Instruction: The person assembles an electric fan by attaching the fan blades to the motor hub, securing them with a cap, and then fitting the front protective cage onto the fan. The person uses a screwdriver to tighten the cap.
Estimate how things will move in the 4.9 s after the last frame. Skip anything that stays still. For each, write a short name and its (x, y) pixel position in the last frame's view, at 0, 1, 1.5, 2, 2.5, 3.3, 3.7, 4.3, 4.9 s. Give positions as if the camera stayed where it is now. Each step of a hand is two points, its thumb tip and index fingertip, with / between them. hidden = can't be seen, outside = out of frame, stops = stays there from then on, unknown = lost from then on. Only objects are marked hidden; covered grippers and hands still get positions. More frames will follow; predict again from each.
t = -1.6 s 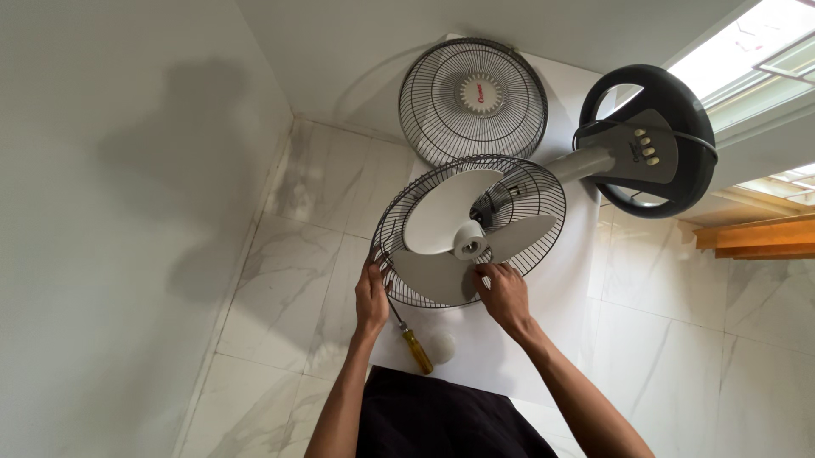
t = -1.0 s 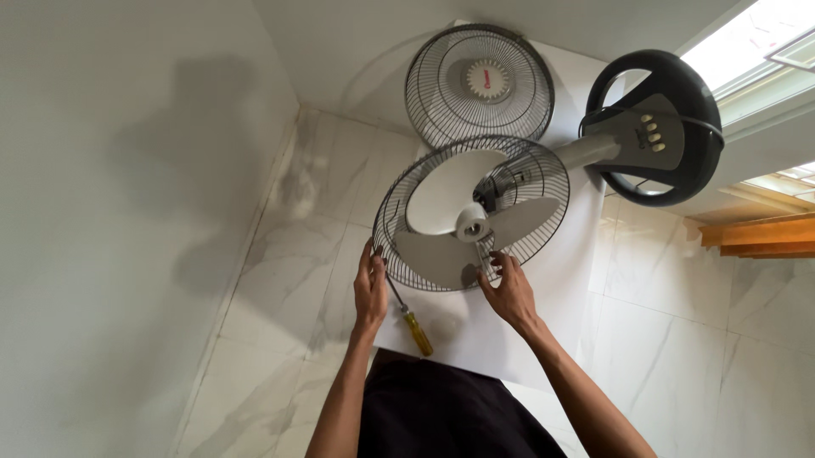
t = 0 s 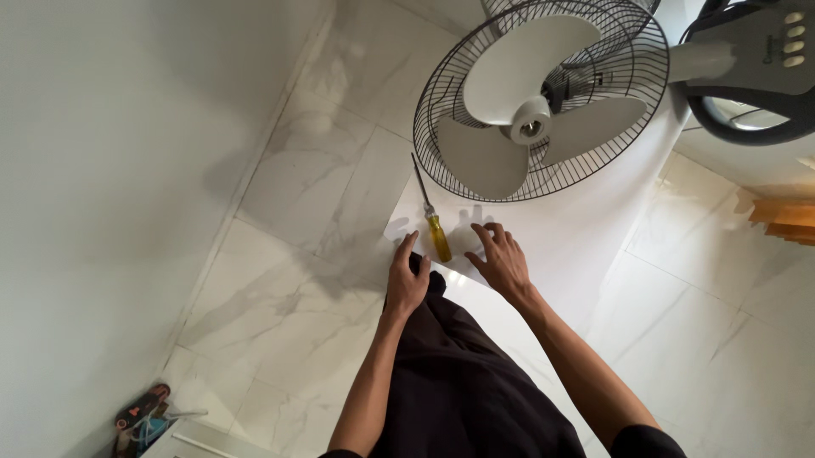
white plastic blade cap: (466, 240) (528, 285) (551, 314) (544, 313) (537, 283) (538, 167) (540, 169) (528, 181) (533, 155)
left hand: (427, 257)/(415, 233) (512, 291)/(509, 262) (539, 316)/(539, 296) (532, 315)/(533, 296) (521, 272)/(525, 263) (430, 170)/(400, 141) (417, 166)/(417, 148) stops
right hand: (467, 257)/(476, 226) (528, 288)/(517, 264) (572, 311)/(551, 288) (595, 308)/(555, 293) (548, 290)/(545, 253) (524, 188)/(543, 163) (535, 188)/(552, 168) (522, 196)/(530, 174) (520, 175)/(540, 154)

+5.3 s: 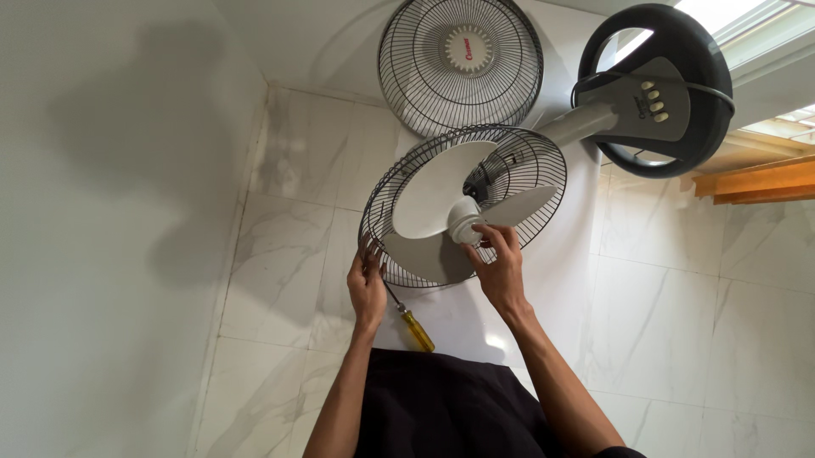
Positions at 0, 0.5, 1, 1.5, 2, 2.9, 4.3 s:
left hand: (371, 256)/(368, 236) (372, 255)/(370, 236) (417, 253)/(396, 234) (417, 222)/(420, 222) stops
right hand: (464, 247)/(473, 226) (464, 244)/(466, 225) (462, 244)/(466, 222) (464, 239)/(481, 228) (468, 243)/(468, 225) (467, 246)/(495, 221) (462, 249)/(467, 221)

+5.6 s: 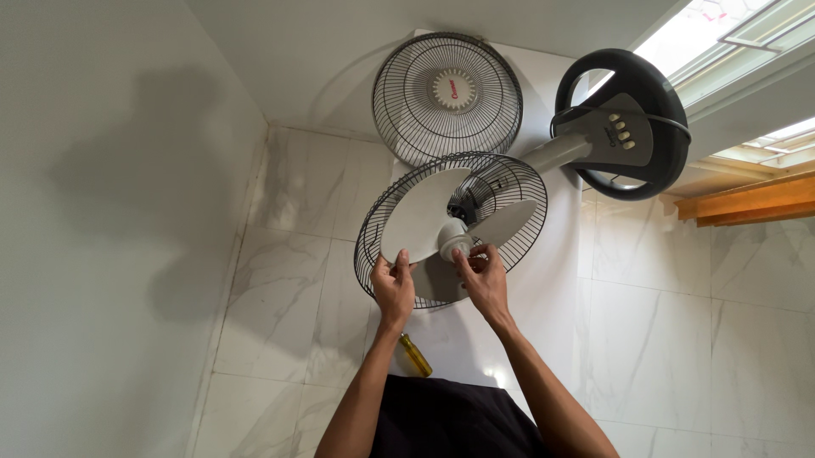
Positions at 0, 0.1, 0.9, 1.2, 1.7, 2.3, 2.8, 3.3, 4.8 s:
left hand: (404, 251)/(407, 249) (404, 251)/(406, 249) (403, 252)/(406, 250) (402, 253)/(406, 252) (404, 245)/(399, 241) (396, 257)/(393, 258) (399, 267)/(395, 267) (395, 250)/(388, 241) (390, 258)/(387, 252)
right hand: (455, 251)/(470, 255) (453, 254)/(470, 255) (456, 264)/(455, 244) (460, 267)/(451, 247) (457, 263)/(480, 242) (456, 256)/(472, 251) (463, 261)/(469, 241) (492, 241)/(463, 255) (447, 259)/(459, 236)

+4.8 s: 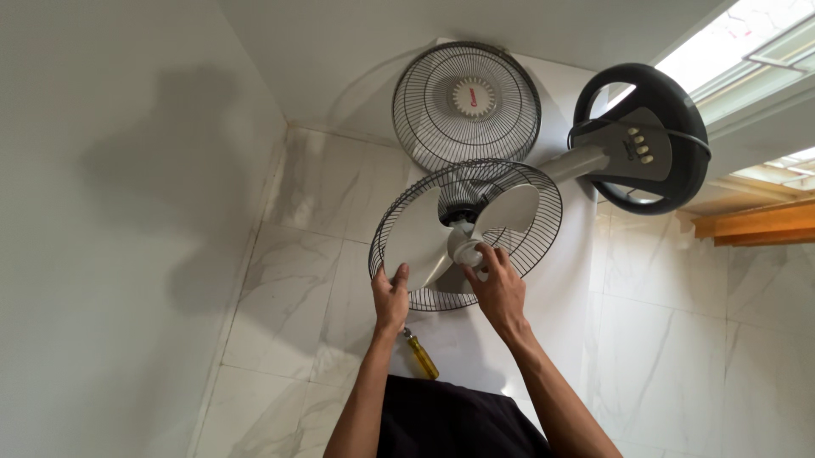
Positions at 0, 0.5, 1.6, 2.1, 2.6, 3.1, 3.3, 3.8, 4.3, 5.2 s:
right hand: (463, 269)/(476, 247) (465, 258)/(486, 255) (467, 267)/(475, 246) (468, 270)/(466, 249) (469, 262)/(486, 252) (476, 266)/(476, 246) (484, 272)/(465, 248) (478, 277)/(461, 256) (473, 264)/(491, 240) (466, 256)/(485, 257)

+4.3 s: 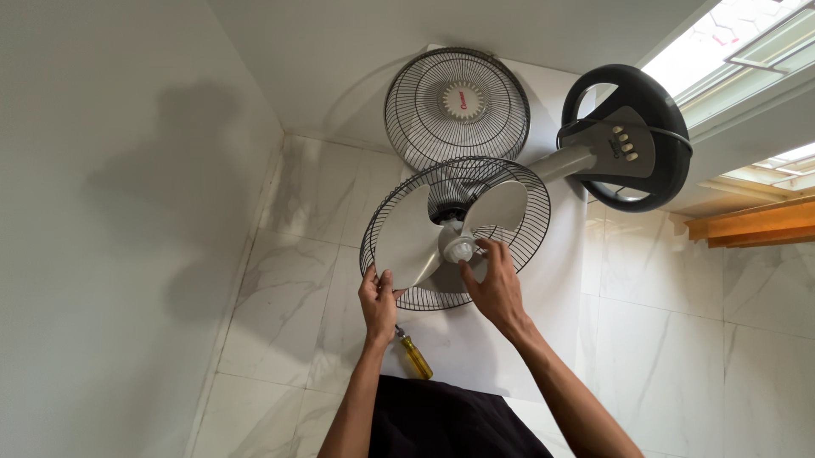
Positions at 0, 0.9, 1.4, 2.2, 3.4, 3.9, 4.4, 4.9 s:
right hand: (462, 266)/(480, 241) (455, 258)/(475, 258) (454, 265)/(474, 247) (463, 265)/(456, 249) (467, 252)/(475, 265) (461, 255)/(474, 256) (456, 263)/(472, 246) (457, 261)/(482, 251)

